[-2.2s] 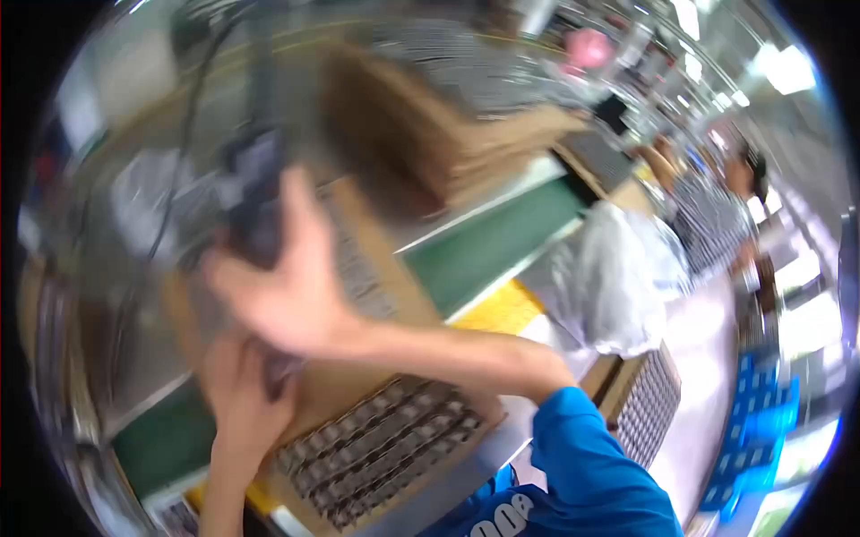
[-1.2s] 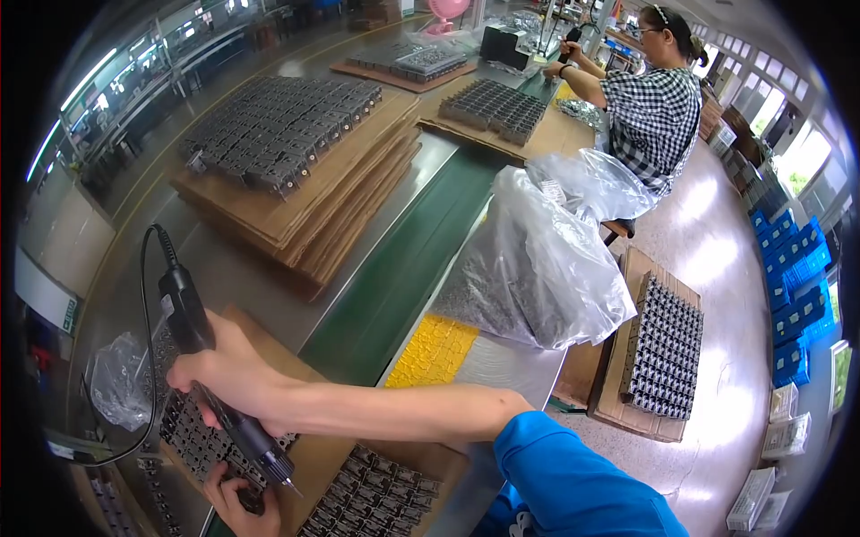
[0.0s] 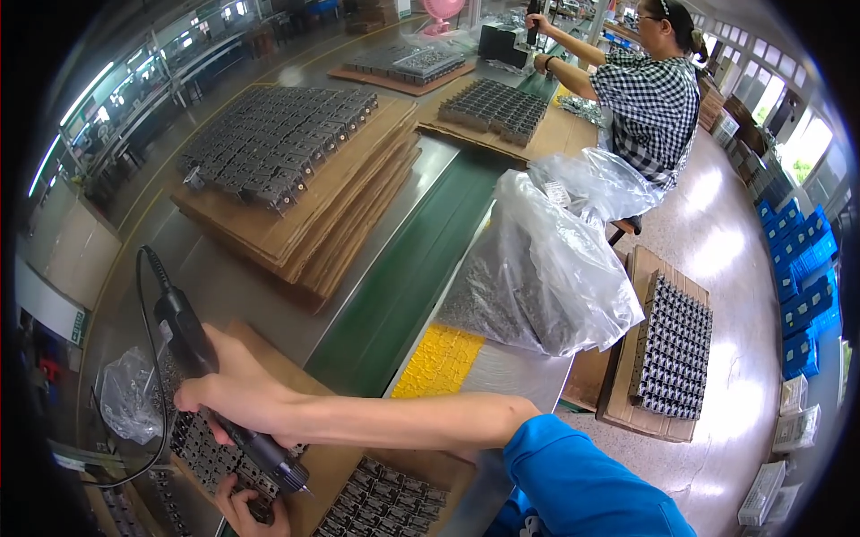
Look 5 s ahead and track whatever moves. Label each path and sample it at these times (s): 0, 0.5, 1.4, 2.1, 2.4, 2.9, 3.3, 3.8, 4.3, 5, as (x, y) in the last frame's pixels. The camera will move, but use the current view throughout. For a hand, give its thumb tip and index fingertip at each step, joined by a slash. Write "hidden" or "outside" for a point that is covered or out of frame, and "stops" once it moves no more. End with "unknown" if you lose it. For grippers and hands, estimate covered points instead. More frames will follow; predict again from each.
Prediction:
black corded electric screwdriver: (215, 396) (210, 406) (208, 412) (221, 395) (229, 424) (191, 504) (185, 502) (183, 508) (156, 503) (173, 520)
single metal bracket: (261, 509) (260, 509) (260, 510) (278, 500) (275, 492) hidden hidden hidden (287, 505) (282, 508)
left hand: (276, 499)/(254, 491) (274, 499)/(253, 491) (271, 504)/(254, 501) (285, 499)/(263, 496) (292, 501)/(266, 494) (294, 498)/(247, 474) (297, 496)/(251, 470) (296, 495)/(269, 474) (294, 497)/(265, 481) (289, 493)/(251, 477)
right hand: (182, 397)/(175, 344) (183, 419)/(167, 343) (185, 427)/(167, 346) (197, 439)/(172, 337) (202, 447)/(178, 333) (193, 523)/(143, 479) (192, 525)/(147, 488) (197, 531)/(150, 496) (177, 536)/(121, 476) outside/(145, 480)

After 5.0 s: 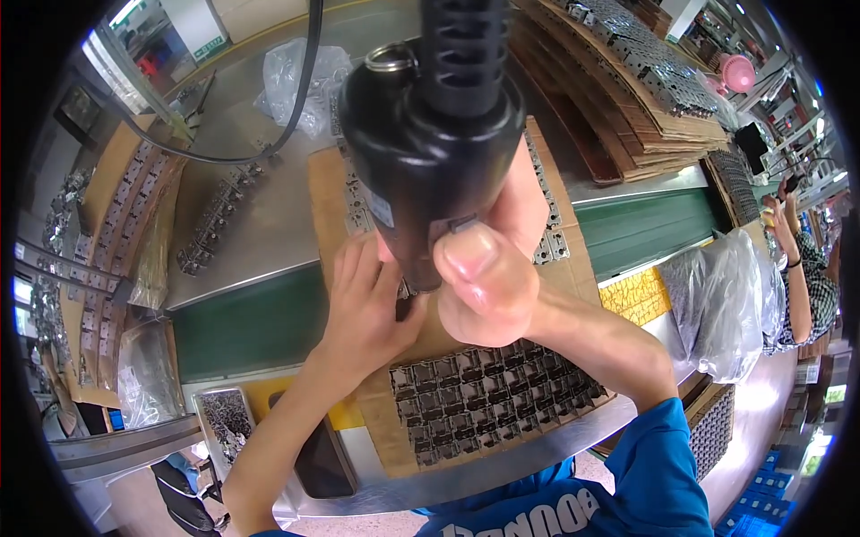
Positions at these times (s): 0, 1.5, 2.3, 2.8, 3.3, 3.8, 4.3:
black corded electric screwdriver: (427, 168) (604, 123) (544, 134) (533, 209) (542, 208) (579, 184) (685, 148)
single metal bracket: (404, 301) (364, 296) (426, 280) (487, 265) (504, 266) (543, 232) (645, 105)
left hand: (429, 292)/(412, 244) (391, 288)/(377, 259) (389, 274)/(366, 241) (439, 288)/(435, 252) (464, 286)/(452, 260) (454, 274)/(426, 256) (412, 130)/(414, 133)
right hand: (446, 240)/(409, 93) (645, 78)/(564, 50) (540, 201)/(527, 106) (534, 271)/(511, 169) (548, 278)/(509, 175) (562, 267)/(543, 146) (667, 116)/(658, 67)

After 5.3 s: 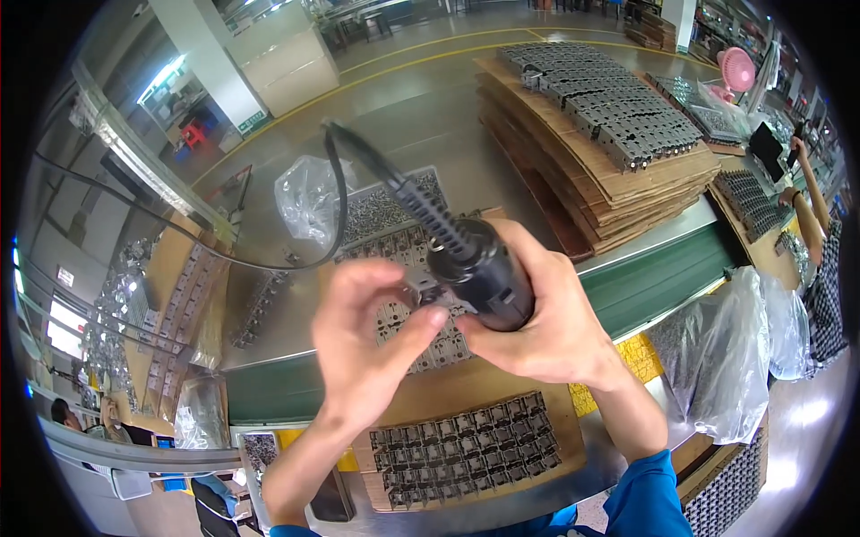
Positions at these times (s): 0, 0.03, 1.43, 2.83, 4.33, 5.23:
black corded electric screwdriver: (484, 275) (480, 278) (542, 270) (558, 263) (495, 196) (501, 339)
single metal bracket: (425, 290) (418, 289) (233, 352) (255, 318) hidden (241, 337)
row of metal brackets: (443, 354) (443, 354) (443, 354) (443, 354) (443, 354) (428, 364)
left hand: (434, 314)/(403, 260) (427, 317)/(390, 264) (231, 359)/(226, 348) (267, 318)/(247, 306) (383, 373)/(364, 329) (396, 391)/(373, 364)
right hand: (470, 324)/(459, 239) (469, 326)/(457, 240) (495, 293)/(500, 199) (507, 276)/(521, 186) (490, 259)/(515, 158) (513, 358)/(493, 302)

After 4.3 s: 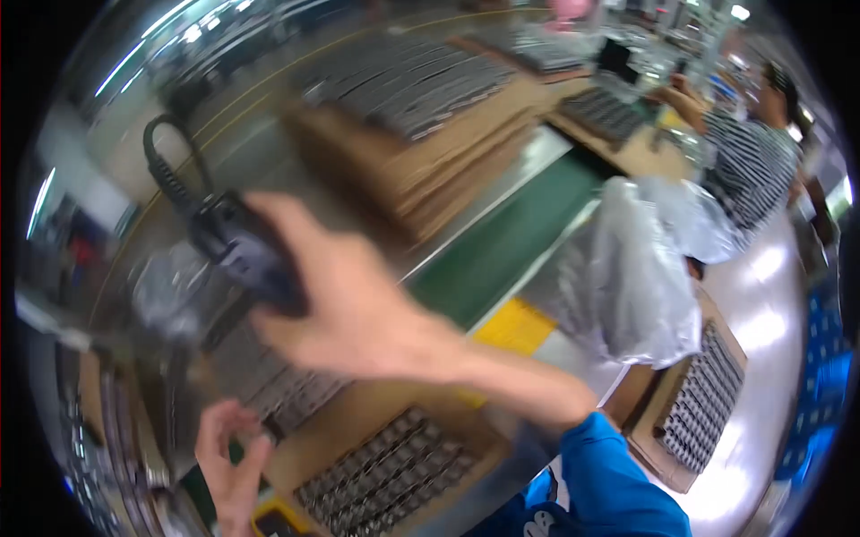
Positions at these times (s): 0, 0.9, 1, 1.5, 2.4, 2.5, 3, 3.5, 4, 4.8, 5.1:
black corded electric screwdriver: (253, 252) (360, 366) (363, 374) (336, 387) (337, 390) (328, 394) (361, 368) (365, 353) (366, 357) (379, 360) (377, 358)
row of metal brackets: (306, 400) (311, 414) (315, 422) (306, 429) (310, 427) (302, 434) (315, 421) (311, 405) (314, 409) (325, 420) (325, 420)
left hand: (268, 440)/(237, 406) (303, 447)/(271, 430) (307, 454)/(277, 435) (292, 463)/(268, 441) (285, 458)/(271, 445) (284, 467)/(266, 451) (301, 459)/(273, 438) (297, 442)/(269, 427) (305, 440)/(276, 428) (310, 460)/(283, 438) (310, 461)/(281, 437)
right hand: (274, 312)/(259, 205) (382, 378)/(335, 335) (387, 383)/(338, 341) (373, 398)/(324, 353) (370, 403)/(322, 354) (368, 406)/(318, 357) (383, 387)/(338, 338) (379, 375)/(337, 322) (379, 377)/(335, 325) (390, 390)/(351, 331) (389, 393)/(353, 327)

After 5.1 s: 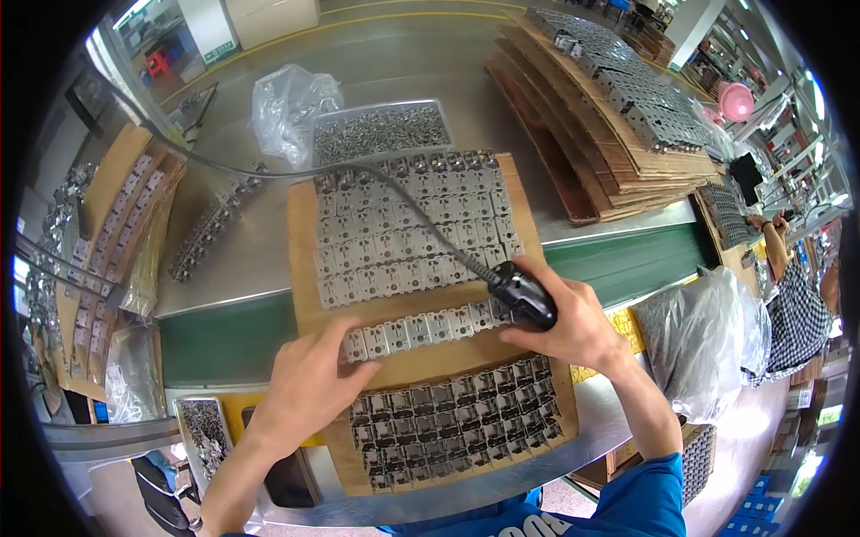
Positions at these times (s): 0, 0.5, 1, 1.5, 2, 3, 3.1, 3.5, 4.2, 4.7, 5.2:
black corded electric screwdriver: (523, 295) (634, 263) (456, 326) (440, 348) (423, 350) (385, 311) (403, 301) (439, 292) (422, 339) (384, 379) (397, 336)
row of metal brackets: (425, 330) (436, 328) (411, 338) (417, 328) hidden hidden hidden hidden hidden hidden (402, 337)
left hand: (368, 367)/(348, 326) (384, 356)/(376, 340) (385, 349)/(391, 326) (394, 348)/(400, 323) (394, 352)/(405, 313) (387, 356)/(401, 322) (385, 354)/(397, 321) (392, 354)/(401, 321) (391, 350)/(398, 320) (389, 349)/(396, 324) (372, 357)/(375, 333)
right hand: (509, 334)/(518, 254) (629, 231)/(654, 151) (383, 328)/(495, 153) (374, 338)/(440, 203) (368, 345)/(421, 248) (398, 377)/(397, 142) (487, 364)/(403, 134) (527, 333)/(452, 118) (397, 368)/(434, 162) (354, 380)/(384, 224) (350, 328)/(388, 155)

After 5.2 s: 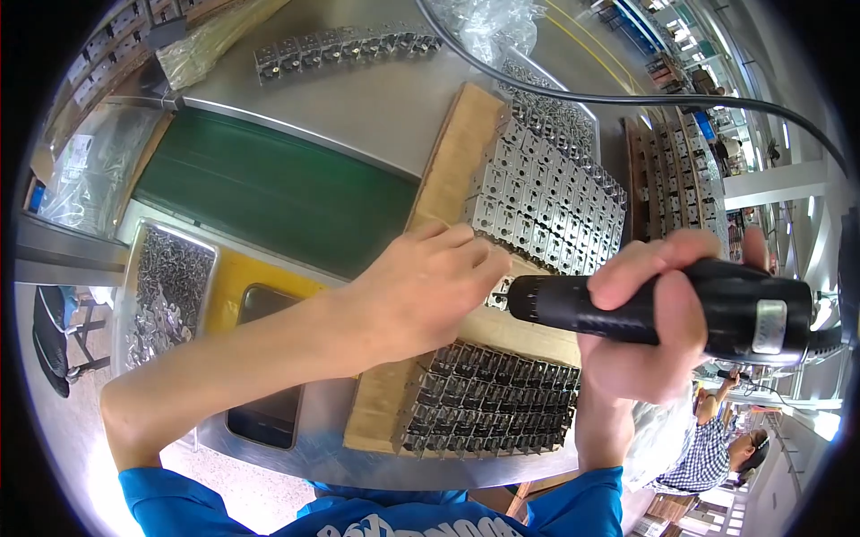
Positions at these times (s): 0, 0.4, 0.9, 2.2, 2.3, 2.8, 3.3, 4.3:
black corded electric screwdriver: (672, 311) (660, 313) (661, 313) (704, 307) (695, 309) (670, 290) (597, 312) (575, 308)
row of metal brackets: (513, 295) hidden hidden (544, 305) (544, 305) (544, 305) (524, 298) (498, 323)
left hand: (456, 297)/(485, 276) (461, 295)/(490, 272) (457, 289)/(493, 271) (448, 318)/(481, 269) (501, 341)/(534, 281) (615, 369)/(600, 327) (437, 288)/(442, 229) (469, 299)/(439, 285)
right hand: (660, 287)/(735, 216) (629, 270)/(716, 186) (639, 279)/(732, 187) (719, 279)/(726, 246) (717, 283)/(719, 251) (695, 280)/(681, 236) (580, 330)/(614, 281) (568, 334)/(579, 300)

